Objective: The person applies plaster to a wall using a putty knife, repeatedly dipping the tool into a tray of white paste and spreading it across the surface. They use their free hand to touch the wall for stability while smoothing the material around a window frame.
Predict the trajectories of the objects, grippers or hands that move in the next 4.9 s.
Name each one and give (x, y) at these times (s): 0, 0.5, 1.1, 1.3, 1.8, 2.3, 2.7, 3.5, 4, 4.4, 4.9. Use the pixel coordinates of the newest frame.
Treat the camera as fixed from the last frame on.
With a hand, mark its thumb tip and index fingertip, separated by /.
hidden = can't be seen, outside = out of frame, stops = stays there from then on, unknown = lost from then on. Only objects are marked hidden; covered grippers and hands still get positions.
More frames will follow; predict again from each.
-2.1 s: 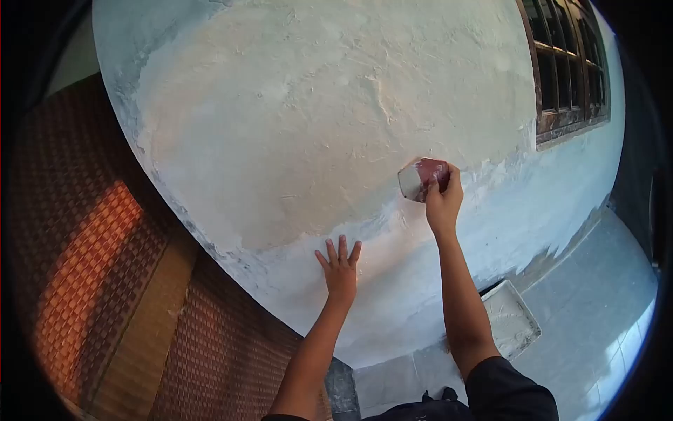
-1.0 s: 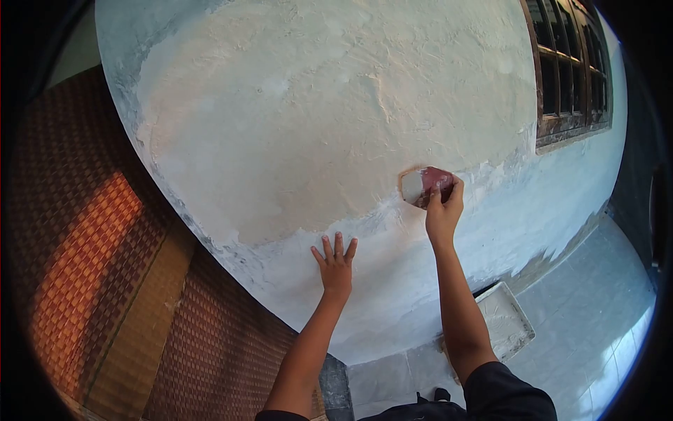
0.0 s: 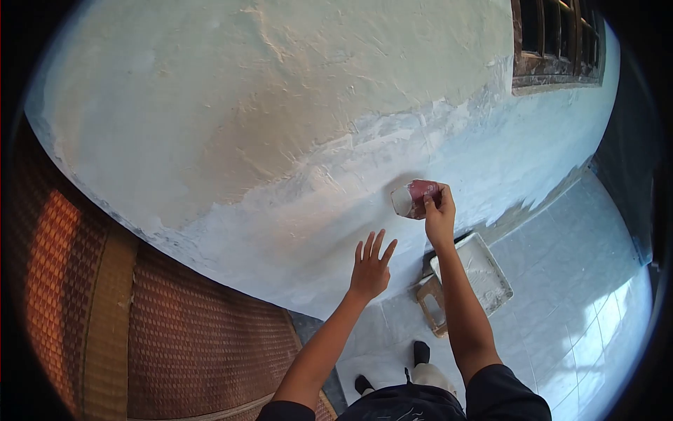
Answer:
red plastic putty scraper: (414, 199) (466, 247) (485, 257) (482, 258) (479, 260) (479, 261) (481, 271) (450, 235) (423, 193) (382, 158) (364, 151)
left hand: (386, 270)/(395, 242) (430, 301)/(436, 284) (444, 307)/(448, 289) (447, 308)/(450, 289) (450, 311)/(454, 293) (447, 315)/(451, 297) (444, 315)/(447, 297) (405, 270)/(411, 247) (363, 232)/(373, 208) (334, 204)/(344, 178) (334, 200)/(340, 174)
right hand: (428, 194)/(430, 185) (473, 246)/(471, 241) (490, 255)/(486, 253) (486, 256)/(482, 256) (482, 257)/(478, 258) (483, 259)/(477, 256) (481, 267)/(481, 264) (457, 236)/(455, 226) (430, 199)/(428, 184) (396, 179)/(388, 158) (363, 171)/(353, 155)

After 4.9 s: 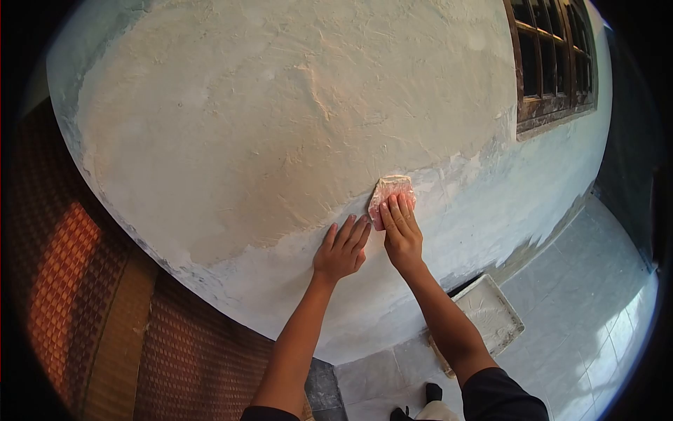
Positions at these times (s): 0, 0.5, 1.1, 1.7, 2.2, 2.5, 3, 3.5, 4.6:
red plastic putty scraper: (391, 201) (391, 199) (410, 221) (422, 169) (423, 174) (447, 172) (430, 174) (401, 179) (408, 171)
left hand: (360, 246)/(367, 222) (361, 245)/(368, 223) (366, 242)/(379, 219) (370, 255)/(384, 213) stops
right hand: (390, 219)/(382, 204) (387, 220)/(382, 202) (422, 237)/(412, 222) (438, 166)/(438, 149) (437, 173)/(441, 157) (458, 171)/(464, 158) (441, 173)/(446, 161) (417, 179)/(420, 163) (422, 170)/(427, 156)

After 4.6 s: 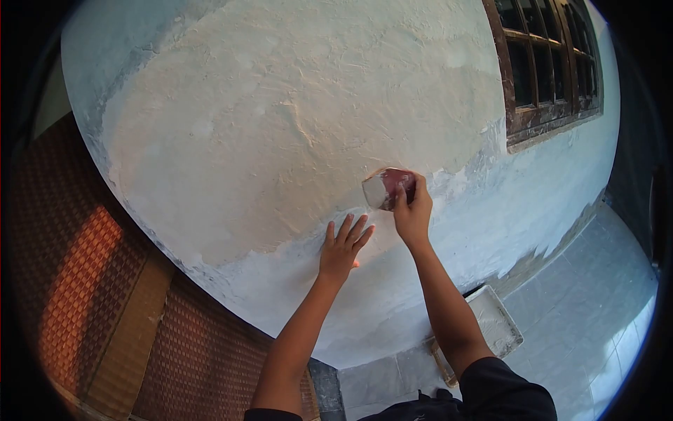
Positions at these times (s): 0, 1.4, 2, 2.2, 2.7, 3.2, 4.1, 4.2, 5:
red plastic putty scraper: (388, 188) (453, 188) (445, 184) (353, 199) (382, 196) (442, 189) (456, 185) (448, 182) (437, 185)
right hand: (401, 187)/(406, 174) (463, 189)/(470, 180) (454, 183)/(460, 175) (366, 198)/(368, 183) (396, 194)/(399, 184) (453, 188)/(458, 180) (466, 183)/(471, 176) (458, 181)/(464, 172) (447, 186)/(453, 175)

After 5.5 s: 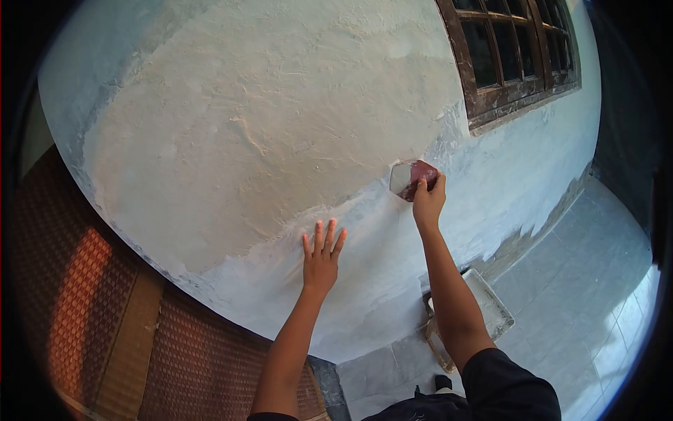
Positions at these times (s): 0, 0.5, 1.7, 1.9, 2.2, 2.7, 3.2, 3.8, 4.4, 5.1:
red plastic putty scraper: (412, 180) (441, 243) (484, 291) (484, 292) (481, 293) (482, 293) (487, 305) (465, 287) (431, 232) (401, 188)
left hand: (331, 256)/(343, 229) (405, 299)/(417, 275) (458, 346)/(460, 330) (458, 348)/(461, 332) (459, 349)/(461, 333) (456, 352)/(459, 336) (451, 355)/(453, 339) (426, 321)/(428, 304) (383, 262)/(390, 239) (364, 232)/(371, 213)
right hand: (423, 179)/(429, 170) (449, 237)/(450, 233) (487, 290)/(483, 290) (486, 291)/(482, 291) (484, 291)/(480, 291) (484, 290)/(481, 289) (487, 302)/(487, 299) (470, 284)/(467, 279) (437, 235)/(434, 223) (406, 208)/(399, 189)

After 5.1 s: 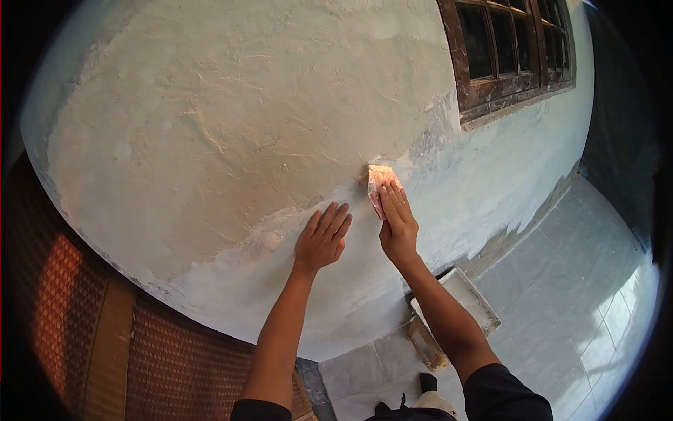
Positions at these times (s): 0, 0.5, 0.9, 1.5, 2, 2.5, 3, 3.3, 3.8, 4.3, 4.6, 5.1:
red plastic putty scraper: (383, 188) (373, 188) (373, 191) (397, 199) (394, 145) (380, 158) (413, 149) (418, 150) (429, 156) (379, 166) (436, 153) (424, 154)
left hand: (341, 235)/(349, 214) (344, 234)/(350, 220) (344, 234)/(350, 220) (347, 244)/(356, 213) (344, 256)/(359, 214) stops
right hand: (388, 210)/(380, 189) (367, 207)/(365, 190) (370, 212)/(366, 193) (415, 211)/(408, 199) (411, 152)/(398, 121) (400, 158)/(388, 131) (423, 153)/(422, 130) (429, 150)/(433, 132) (438, 157)/(444, 141) (395, 168)/(397, 147) (444, 155)/(450, 139) (433, 155)/(440, 141)

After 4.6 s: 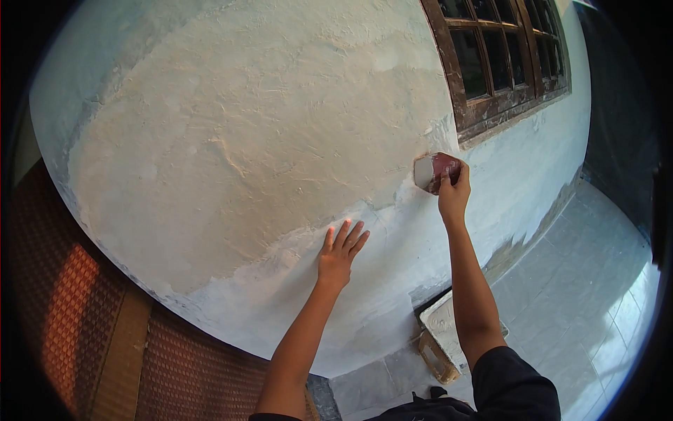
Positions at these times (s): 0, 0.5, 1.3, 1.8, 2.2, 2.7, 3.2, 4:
red plastic putty scraper: (436, 173) (425, 175) (408, 172) (382, 161) (384, 148) (406, 144) (409, 177) (381, 199)
right hand: (444, 174)/(448, 159) (433, 175)/(439, 161) (420, 172)/(424, 157) (397, 159)/(387, 139) (403, 148)/(382, 130) (422, 144)/(411, 124) (420, 176)/(423, 160) (395, 199)/(399, 185)

